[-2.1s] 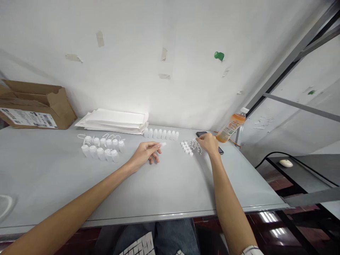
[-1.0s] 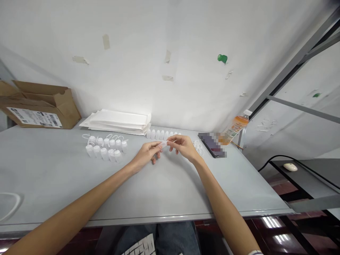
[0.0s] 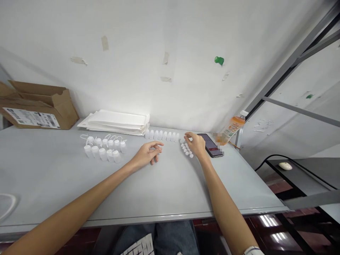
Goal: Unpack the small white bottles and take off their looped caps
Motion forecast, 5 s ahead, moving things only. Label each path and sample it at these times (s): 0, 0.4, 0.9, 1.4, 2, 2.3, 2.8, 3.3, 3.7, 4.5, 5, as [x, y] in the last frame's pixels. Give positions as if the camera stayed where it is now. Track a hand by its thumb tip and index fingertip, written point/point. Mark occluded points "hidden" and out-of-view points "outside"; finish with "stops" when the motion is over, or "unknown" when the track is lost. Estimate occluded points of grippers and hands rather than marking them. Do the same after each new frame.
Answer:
small translucent white bottle: [123, 147] [123, 147] [123, 147] [123, 148] [123, 149] [148, 145] [165, 154] [160, 149] [153, 146] [155, 150] [154, 150]
small white bottle cap: [123, 144] [123, 144] [123, 144] [131, 143] [141, 142] [146, 141] [161, 151] [158, 145] [155, 141] [160, 145] [159, 143]
left hand: [163, 149]/[164, 146] [163, 148]/[164, 147] [164, 148]/[165, 147] [136, 130]/[134, 133] [126, 139]/[122, 142] [146, 136]/[144, 138] [159, 147]/[157, 150] [159, 141]/[157, 143] [160, 142]/[156, 142] [163, 147]/[158, 144] [162, 145]/[159, 144]
right hand: [186, 137]/[184, 135] [183, 140]/[182, 134] [181, 140]/[182, 133] [182, 135]/[185, 131] [183, 134]/[185, 135] [187, 130]/[188, 132] [166, 141]/[165, 146] [159, 150]/[159, 153] [164, 144]/[163, 147] [165, 144]/[160, 145] [164, 144]/[158, 144]

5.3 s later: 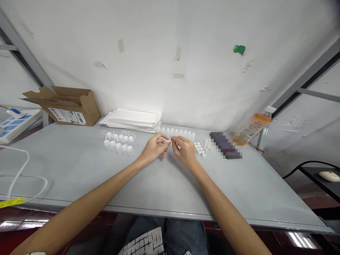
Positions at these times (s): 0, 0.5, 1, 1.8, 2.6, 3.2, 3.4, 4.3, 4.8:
small translucent white bottle: [165, 146] [164, 147] [162, 142] [165, 144] [165, 143] [167, 141] [166, 139] [168, 138] [170, 138]
small white bottle cap: [169, 140] [169, 139] [166, 137] [169, 140] [170, 141] [173, 140] [173, 139] [175, 139] [199, 141]
left hand: [173, 141]/[169, 141] [171, 138]/[168, 138] [165, 133]/[166, 137] [170, 138]/[166, 141] [167, 134]/[166, 141] [171, 138]/[168, 147] [171, 141]/[168, 139] [166, 135]/[165, 145] [168, 137]/[165, 145]
right hand: [175, 141]/[169, 141] [179, 136]/[176, 137] [176, 136]/[178, 146] [169, 138]/[172, 147] [168, 143]/[167, 140] [173, 138]/[171, 139] [174, 136]/[174, 144] [174, 138]/[173, 138] [199, 140]/[201, 144]

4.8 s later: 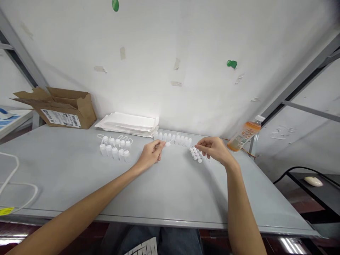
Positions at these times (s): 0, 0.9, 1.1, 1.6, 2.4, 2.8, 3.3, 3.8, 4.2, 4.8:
small white bottle cap: [195, 147] [191, 162] [192, 162] [191, 162] [200, 160] stops
white cord loop with plug: [172, 142] [172, 143] [172, 142] [173, 143] [174, 143] [174, 144] [169, 147] [169, 148] [172, 149] [174, 147]
right hand: [196, 146]/[198, 149] [196, 165]/[196, 168] [196, 164]/[195, 167] [196, 162]/[194, 164] [204, 160]/[201, 161] [198, 150]/[201, 156] [167, 149]/[164, 152] [170, 149]/[168, 156] [173, 147]/[172, 155] [176, 144]/[176, 153]

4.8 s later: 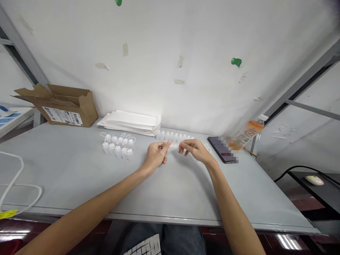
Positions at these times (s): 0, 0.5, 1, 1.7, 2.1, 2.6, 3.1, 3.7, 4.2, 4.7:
small translucent white bottle: [172, 145] [171, 143] [174, 147] [174, 146] [174, 145] [174, 147] [176, 144] [199, 138] [197, 140] [197, 141]
white cord loop with plug: [178, 145] [205, 133] [210, 143] [211, 148] [211, 151] [211, 151] hidden hidden hidden hidden
left hand: [173, 142]/[166, 153] [168, 138]/[164, 150] [173, 144]/[171, 151] [174, 143]/[170, 150] [173, 143]/[170, 149] [172, 146]/[172, 145] [172, 146]/[172, 145] [169, 146]/[169, 147] [170, 148]/[170, 150] [165, 143]/[166, 146]
right hand: [180, 143]/[180, 152] [208, 133]/[205, 138] [212, 143]/[209, 145] [213, 146]/[211, 148] [216, 143]/[215, 146] [178, 146]/[175, 148] [179, 142]/[179, 142] [203, 138]/[202, 137] [198, 140]/[195, 138] [198, 140]/[197, 137]

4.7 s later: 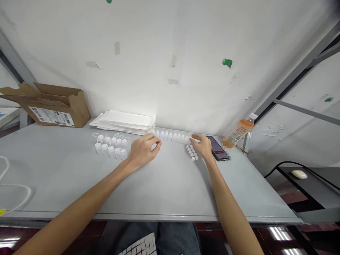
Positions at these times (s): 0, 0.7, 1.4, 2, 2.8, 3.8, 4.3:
small translucent white bottle: [124, 154] [124, 154] [169, 153] [164, 157] [165, 152] [166, 149] [166, 152]
small white bottle cap: [123, 151] [123, 151] [167, 150] [162, 152] [162, 149] stops
left hand: [159, 142]/[160, 145] [123, 146]/[122, 147] [166, 148]/[166, 151] [160, 144]/[157, 150] [162, 142]/[154, 152] [162, 144]/[160, 147] [164, 145]/[163, 149]
right hand: [192, 139]/[191, 136] [194, 135]/[195, 133] [182, 139]/[179, 141] [162, 158]/[160, 157] [164, 154]/[165, 154] [166, 152]/[165, 152] [163, 151]/[164, 155]

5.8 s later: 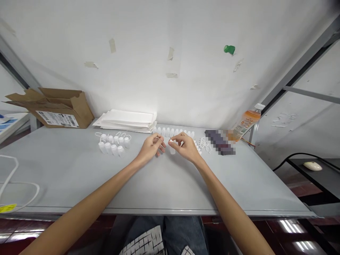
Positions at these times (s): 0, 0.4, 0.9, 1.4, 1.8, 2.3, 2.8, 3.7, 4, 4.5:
small translucent white bottle: [172, 149] [165, 146] [164, 145] [166, 144] [167, 146] [167, 147] stops
left hand: [166, 138]/[163, 141] [164, 138]/[162, 142] [165, 144]/[167, 143] [165, 145]/[166, 143] [165, 146]/[167, 147] [167, 147]/[170, 147] [170, 149]/[171, 148] [171, 149]/[171, 146] [171, 149]/[171, 146] [171, 150]/[173, 149]
right hand: [169, 142]/[170, 143] [166, 143]/[166, 145] [169, 140]/[170, 144] [168, 138]/[171, 146] [167, 140]/[172, 148] [168, 142]/[172, 149] [171, 146]/[172, 150] [171, 146]/[170, 149] stops

